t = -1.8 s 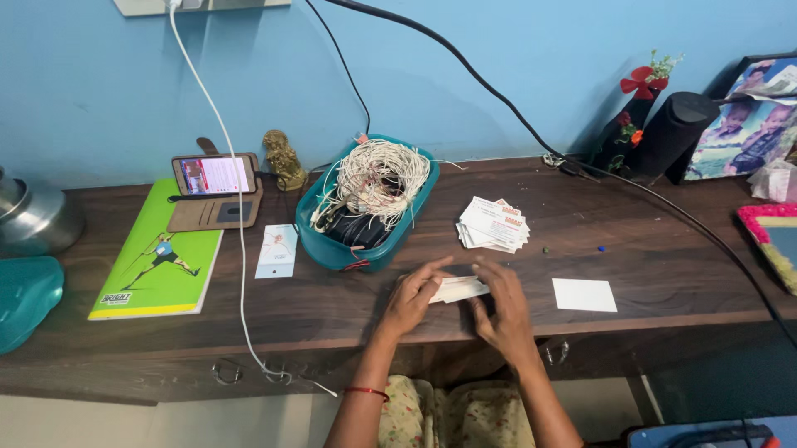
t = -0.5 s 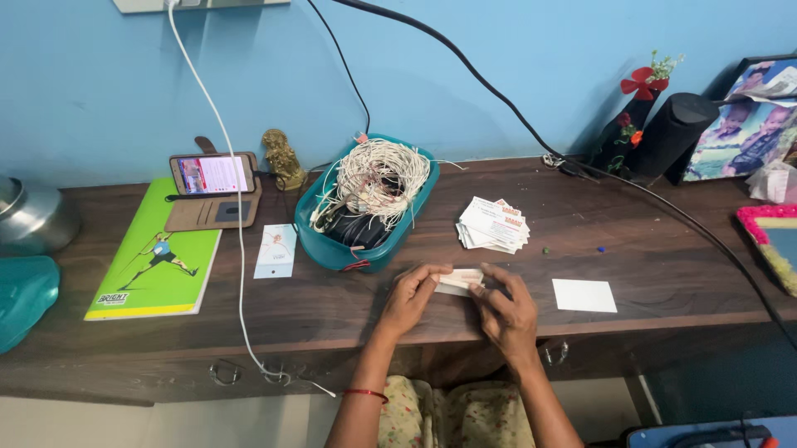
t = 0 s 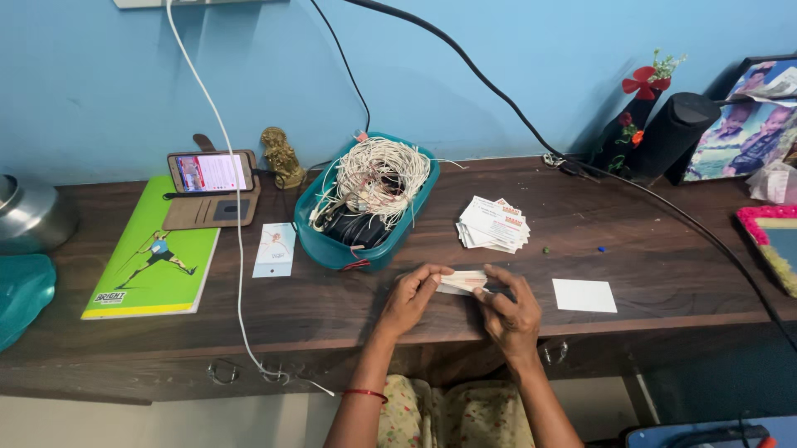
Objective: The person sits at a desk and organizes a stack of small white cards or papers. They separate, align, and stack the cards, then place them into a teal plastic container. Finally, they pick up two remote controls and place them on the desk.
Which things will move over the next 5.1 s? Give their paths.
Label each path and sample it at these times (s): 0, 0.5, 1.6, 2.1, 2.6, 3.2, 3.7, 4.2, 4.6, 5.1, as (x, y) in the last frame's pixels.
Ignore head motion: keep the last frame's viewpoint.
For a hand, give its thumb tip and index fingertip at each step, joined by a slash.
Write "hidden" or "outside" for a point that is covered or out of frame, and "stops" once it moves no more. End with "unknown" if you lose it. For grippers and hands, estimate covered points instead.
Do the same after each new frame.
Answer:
right hand: (475, 295)/(480, 292) (479, 291)/(501, 302) (480, 290)/(484, 284) (481, 290)/(485, 289) (481, 292)/(486, 290) (480, 290)/(491, 295) (479, 291)/(490, 293) (481, 295)/(488, 297) (481, 296)/(487, 295) (475, 294)/(478, 277)

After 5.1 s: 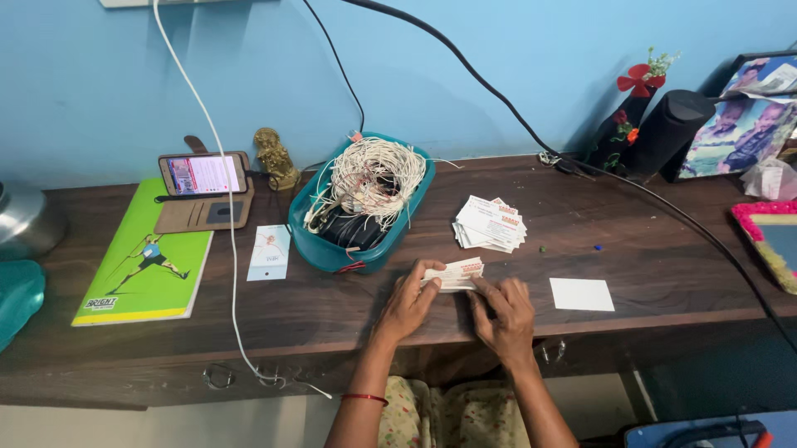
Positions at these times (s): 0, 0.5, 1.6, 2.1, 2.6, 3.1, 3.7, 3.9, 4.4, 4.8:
white printed business card: hidden hidden (469, 276) (462, 276) (471, 270) (481, 268) (481, 264) (481, 264) (532, 241) (506, 217)
white printed business card: hidden hidden hidden (459, 301) (465, 315) (467, 342) stops
right hand: (472, 293)/(475, 276) (473, 300)/(476, 288) (476, 285)/(495, 281) (480, 284)/(481, 283) (497, 275)/(497, 281) (500, 271)/(500, 274) (496, 273)/(501, 267) (497, 273)/(502, 270) (527, 257)/(525, 259) (500, 225)/(496, 229)

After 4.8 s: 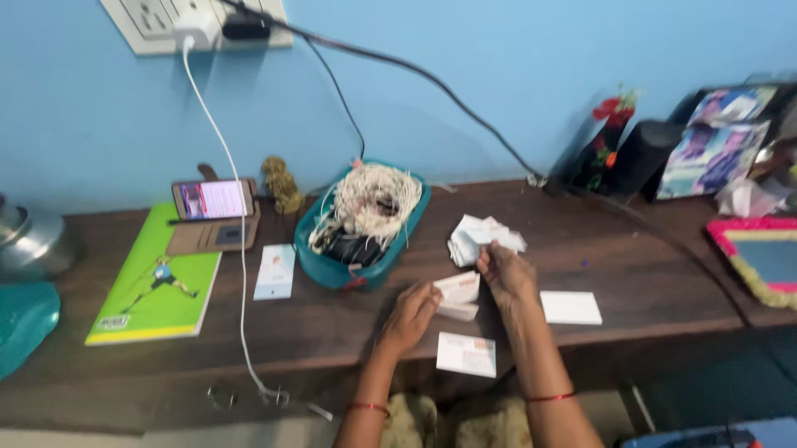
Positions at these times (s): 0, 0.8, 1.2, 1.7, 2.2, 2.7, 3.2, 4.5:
white printed business card: (501, 236) (500, 239) (484, 206) stops
white printed business card: hidden hidden hidden hidden (471, 302) (483, 298) (486, 227) hidden
right hand: (495, 243)/(492, 247) (514, 253)/(500, 234) (482, 314)/(477, 293) (478, 315)/(477, 298) (489, 302)/(497, 298) (498, 300)/(504, 293) (494, 221)/(473, 223) (472, 310)/(473, 290)

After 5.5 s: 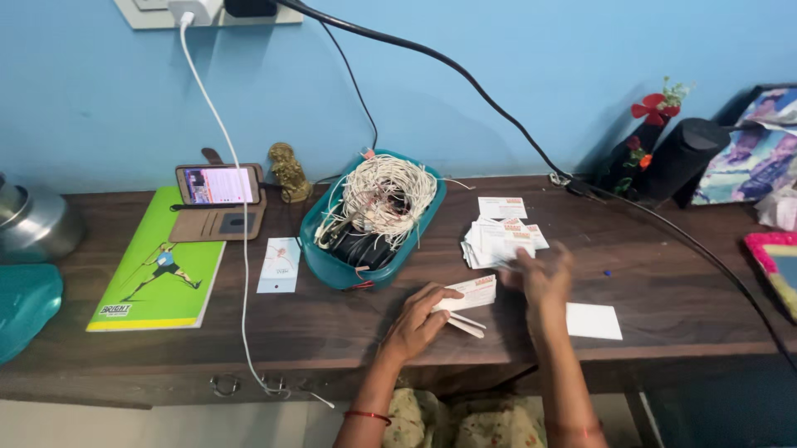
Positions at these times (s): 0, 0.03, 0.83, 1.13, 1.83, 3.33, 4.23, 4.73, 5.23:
stack of white business cards: (462, 305) (461, 306) (464, 307) (464, 307) (465, 308) (502, 270) (498, 273) (478, 270) (481, 269)
loose pile of business cards: (501, 244) (501, 244) (501, 244) (501, 244) (501, 244) (491, 239) (491, 241) (478, 261) (481, 261)
left hand: (445, 313)/(458, 295) (444, 314)/(458, 295) (445, 315)/(460, 294) (449, 308)/(459, 287) (454, 310)/(450, 298) (499, 271)/(483, 251) (494, 279)/(463, 228) (487, 286)/(452, 227) (487, 286)/(476, 246)
right hand: (519, 252)/(544, 242) (520, 255)/(545, 244) (490, 305)/(489, 300) (468, 344)/(501, 272) (504, 285)/(515, 264) (505, 260)/(502, 230) (500, 255)/(488, 240) (501, 282)/(494, 251) (467, 305)/(488, 239)

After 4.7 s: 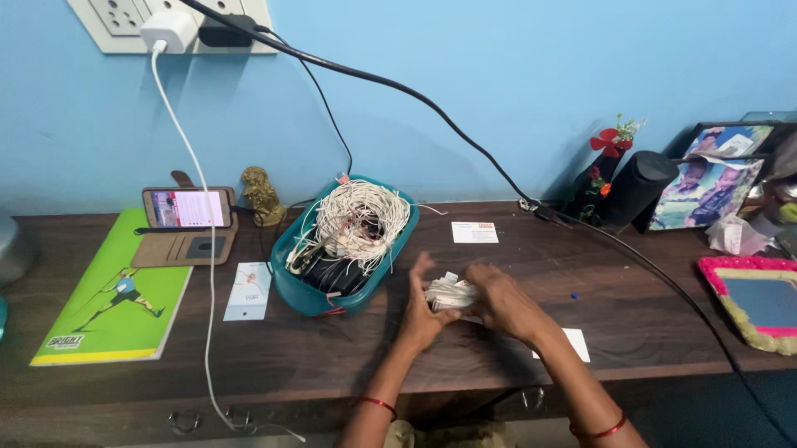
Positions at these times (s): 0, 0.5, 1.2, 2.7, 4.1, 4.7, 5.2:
stack of white business cards: (451, 299) (453, 298) (449, 299) (459, 298) (463, 309) (464, 309) (464, 326)
white printed business card: (474, 233) (474, 233) (474, 233) (474, 233) (474, 233) (466, 240) (467, 289)
left hand: (459, 315)/(425, 255) (459, 315)/(448, 275) (463, 306)/(451, 281) (458, 308)/(438, 268) (463, 329)/(458, 288) (465, 323)/(460, 290) (461, 342)/(458, 307)
right hand: (473, 310)/(466, 280) (440, 335)/(460, 269) (480, 316)/(469, 287) (467, 317)/(464, 268) (503, 308)/(511, 276) (476, 242)/(467, 227) (469, 299)/(473, 270)

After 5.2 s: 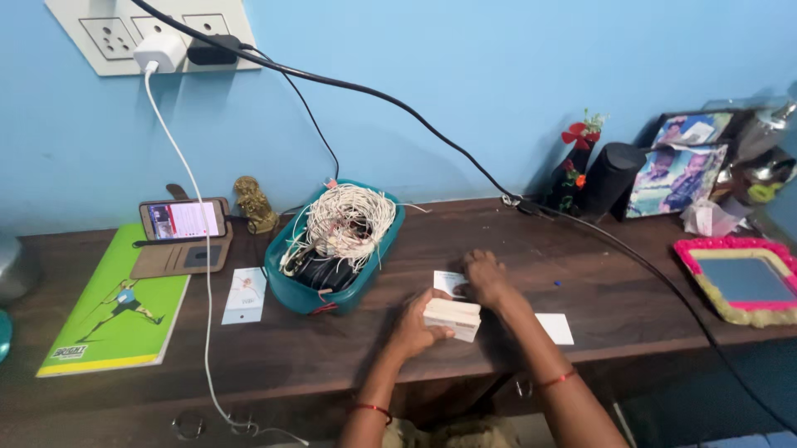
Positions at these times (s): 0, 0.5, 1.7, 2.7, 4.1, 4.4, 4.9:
left hand: (450, 334)/(446, 301) (452, 335)/(448, 303) (450, 333)/(439, 288) (447, 337)/(429, 290) (446, 332)/(427, 292) (449, 336)/(427, 290) (423, 337)/(413, 301)
right hand: (458, 293)/(460, 265) (459, 301)/(463, 266) (454, 330)/(465, 304) (430, 361)/(451, 293) (461, 327)/(466, 299) (462, 328)/(466, 297) (460, 333)/(473, 293)

